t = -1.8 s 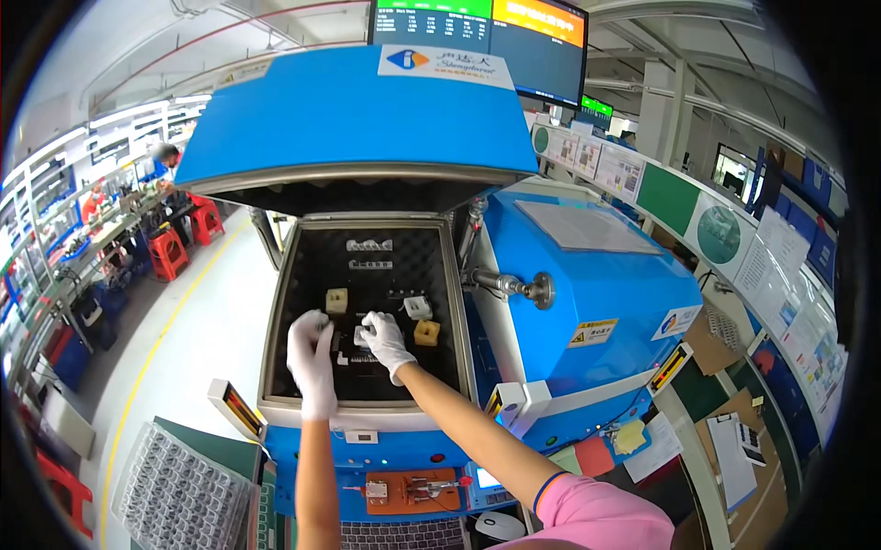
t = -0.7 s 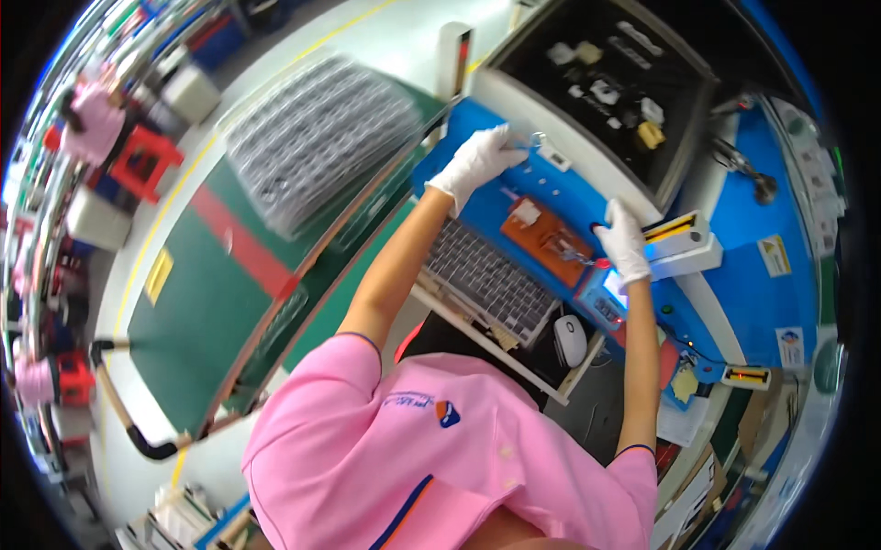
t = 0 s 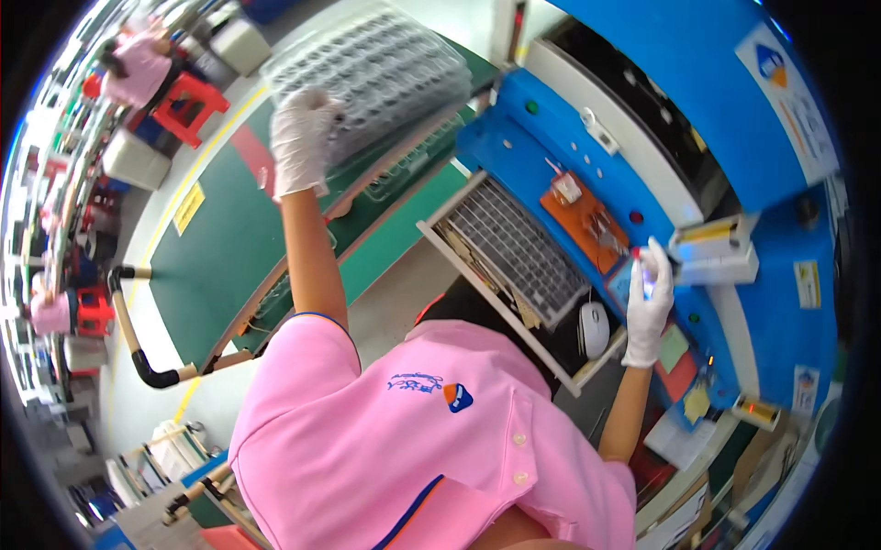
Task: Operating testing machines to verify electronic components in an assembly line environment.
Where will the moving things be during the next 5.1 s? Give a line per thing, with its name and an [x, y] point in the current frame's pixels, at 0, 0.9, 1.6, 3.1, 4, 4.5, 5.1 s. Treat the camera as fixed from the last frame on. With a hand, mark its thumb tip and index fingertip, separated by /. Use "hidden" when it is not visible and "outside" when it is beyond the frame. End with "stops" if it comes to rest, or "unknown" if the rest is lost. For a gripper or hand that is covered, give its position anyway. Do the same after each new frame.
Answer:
left hand: [334, 105]/[324, 107] [550, 331]/[566, 302] [606, 272]/[642, 275] [549, 196]/[553, 176] [521, 218]/[537, 193] [545, 213]/[571, 188] [542, 222]/[572, 195]
right hand: [636, 265]/[654, 239] [479, 328]/[481, 313] [579, 328]/[579, 345] [788, 295]/[799, 292] [571, 181]/[565, 159] [615, 240]/[619, 225] [628, 250]/[630, 243]

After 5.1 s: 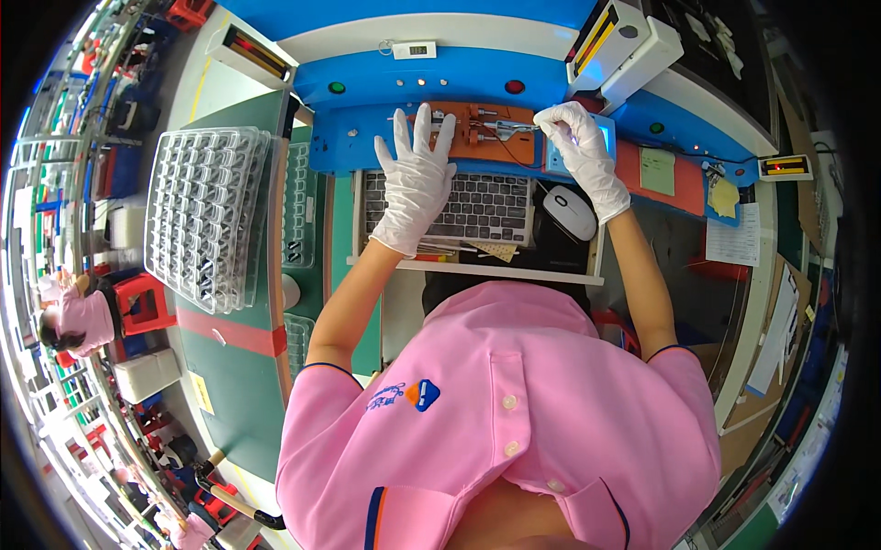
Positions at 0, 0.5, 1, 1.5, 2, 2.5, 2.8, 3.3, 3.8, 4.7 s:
small black electronic component: [436, 124] [436, 124] [436, 124] [435, 118] [433, 113] hidden hidden hidden [695, 26] hidden
red-handled toggle clamp lever: [520, 126] [486, 125] [477, 120] [510, 132] stops
left hand: [446, 165]/[448, 121] [438, 164]/[439, 142] [440, 158]/[439, 144] [459, 161]/[455, 148] [417, 202]/[416, 200] [487, 263]/[484, 256] [480, 256]/[481, 253] [560, 228]/[560, 217] [640, 125]/[646, 111] outside
right hand: [542, 124]/[538, 117] [495, 129]/[486, 117] [484, 130]/[478, 114] [502, 95]/[501, 80] [445, 104]/[429, 93] [729, 5]/outside [695, 15]/[695, 12] [692, 31]/[686, 14] [711, 154]/[739, 156] [746, 452]/[752, 464]

